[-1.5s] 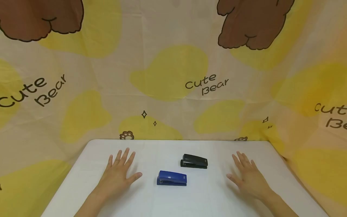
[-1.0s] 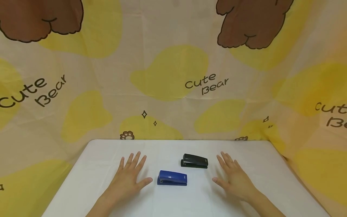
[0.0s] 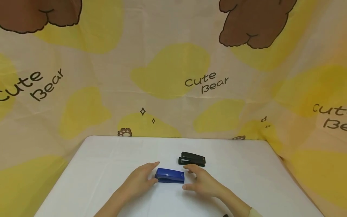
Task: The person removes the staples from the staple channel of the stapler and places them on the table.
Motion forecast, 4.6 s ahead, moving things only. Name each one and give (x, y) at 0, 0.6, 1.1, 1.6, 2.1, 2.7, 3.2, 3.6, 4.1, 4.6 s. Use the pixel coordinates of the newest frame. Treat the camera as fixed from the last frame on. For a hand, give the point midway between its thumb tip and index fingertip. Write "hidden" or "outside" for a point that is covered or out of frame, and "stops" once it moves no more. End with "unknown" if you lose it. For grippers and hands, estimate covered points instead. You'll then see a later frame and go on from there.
blue stapler: (170, 175) (171, 177) (174, 184) (176, 191) (179, 195) stops
left hand: (157, 173) (159, 176) (161, 185) (163, 191) (166, 195) (162, 195) (161, 198) stops
right hand: (181, 177) (179, 181) (183, 188) (186, 194) (189, 198) (183, 194) (176, 195) (173, 196) (169, 196) (172, 194)

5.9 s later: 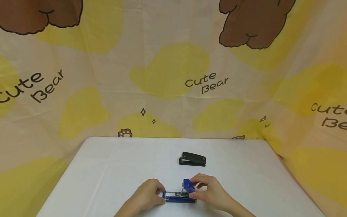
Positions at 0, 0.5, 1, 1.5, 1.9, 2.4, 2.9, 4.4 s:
blue stapler: (183, 195) (184, 195) (187, 195) (192, 195) stops
right hand: (186, 190) (191, 190) (200, 190) (207, 193) (209, 197) (209, 193) (201, 182) (173, 198)

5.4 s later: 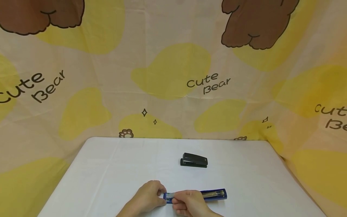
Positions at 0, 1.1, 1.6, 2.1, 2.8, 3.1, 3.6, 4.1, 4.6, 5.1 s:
silver strip of staples: (171, 195) (175, 193) (185, 186) (203, 175) (225, 167) (231, 169) (233, 176) (233, 179) stops
right hand: (172, 197) (175, 194) (187, 188) (206, 176) (227, 169) (233, 169) (235, 177) (235, 180) (238, 182) (232, 182)

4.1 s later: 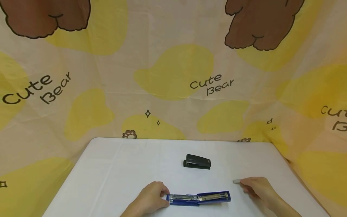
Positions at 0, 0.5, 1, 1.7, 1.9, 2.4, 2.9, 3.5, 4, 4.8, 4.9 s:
blue stapler: (198, 198) (198, 198) (198, 198) (198, 199) (198, 199) (196, 198) (190, 196) (177, 190) (166, 183) (150, 172) (149, 171)
left hand: (167, 201) (168, 201) (168, 201) (167, 201) (168, 201) (165, 201) (159, 197) (147, 190) (138, 183) (123, 172) (121, 171)
right hand: (239, 183) (242, 184) (236, 184) (227, 198) (226, 199) (223, 198) (216, 196) (202, 191) (189, 183) (170, 169) (167, 168)

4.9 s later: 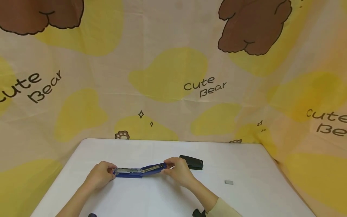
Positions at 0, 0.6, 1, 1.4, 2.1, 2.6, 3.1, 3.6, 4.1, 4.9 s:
blue stapler: (142, 172) (135, 167) (131, 165) stops
left hand: (113, 172) (106, 169) (103, 167) (103, 167) (126, 154) (152, 153) (170, 157) (180, 157) (181, 160) (178, 166)
right hand: (160, 169) (153, 164) (150, 161) (152, 160) (174, 156) (193, 157) (201, 157) (199, 160) (198, 165) (198, 171)

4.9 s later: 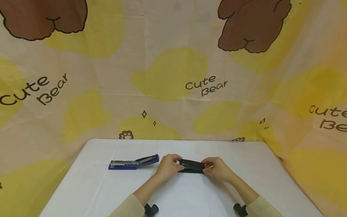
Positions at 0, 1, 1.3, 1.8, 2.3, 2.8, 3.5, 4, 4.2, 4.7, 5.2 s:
black stapler: (191, 166) (189, 178) (187, 182) (185, 187) (182, 192) stops
left hand: (181, 165) (178, 178) (177, 182) (173, 188) (170, 193) (164, 193) (163, 195) stops
right hand: (201, 169) (199, 181) (198, 184) (196, 190) (193, 195) (189, 193) (177, 193) stops

